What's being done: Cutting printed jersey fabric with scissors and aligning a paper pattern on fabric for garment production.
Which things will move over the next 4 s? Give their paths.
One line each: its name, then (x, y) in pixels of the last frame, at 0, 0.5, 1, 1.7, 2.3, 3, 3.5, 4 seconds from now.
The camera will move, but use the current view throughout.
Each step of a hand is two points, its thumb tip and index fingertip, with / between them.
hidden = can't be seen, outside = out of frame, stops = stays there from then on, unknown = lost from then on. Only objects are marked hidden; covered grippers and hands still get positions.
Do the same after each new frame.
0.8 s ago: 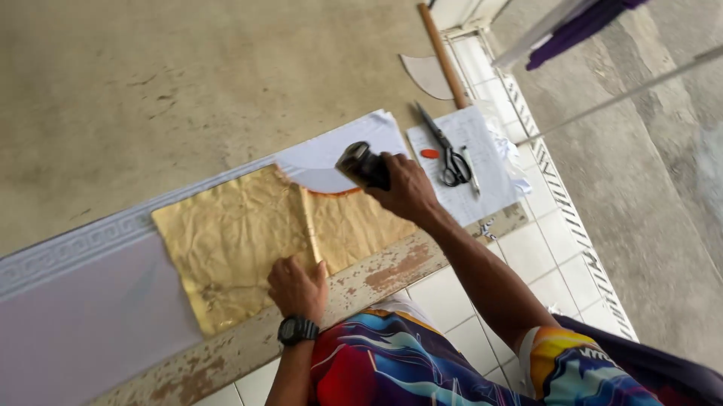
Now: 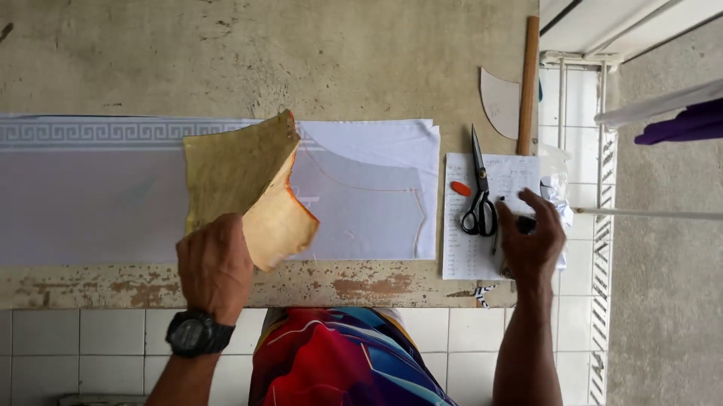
tan paper pattern: (249, 186) (305, 68) outside (412, 18) stops
left hand: (228, 236)/(238, 235) (163, 218)/(117, 190) (228, 318)/(212, 308) (102, 262)/(71, 255) (28, 276)/outside (324, 366)/(323, 342) (312, 356)/(316, 342) (313, 305)/(317, 292)
right hand: (497, 211)/(522, 193) (374, 10)/(377, 8) (470, 11)/(499, 18) (374, 272)/(378, 252) (388, 277)/(387, 261) outside (446, 286)/(449, 273) (467, 219)/(484, 201)

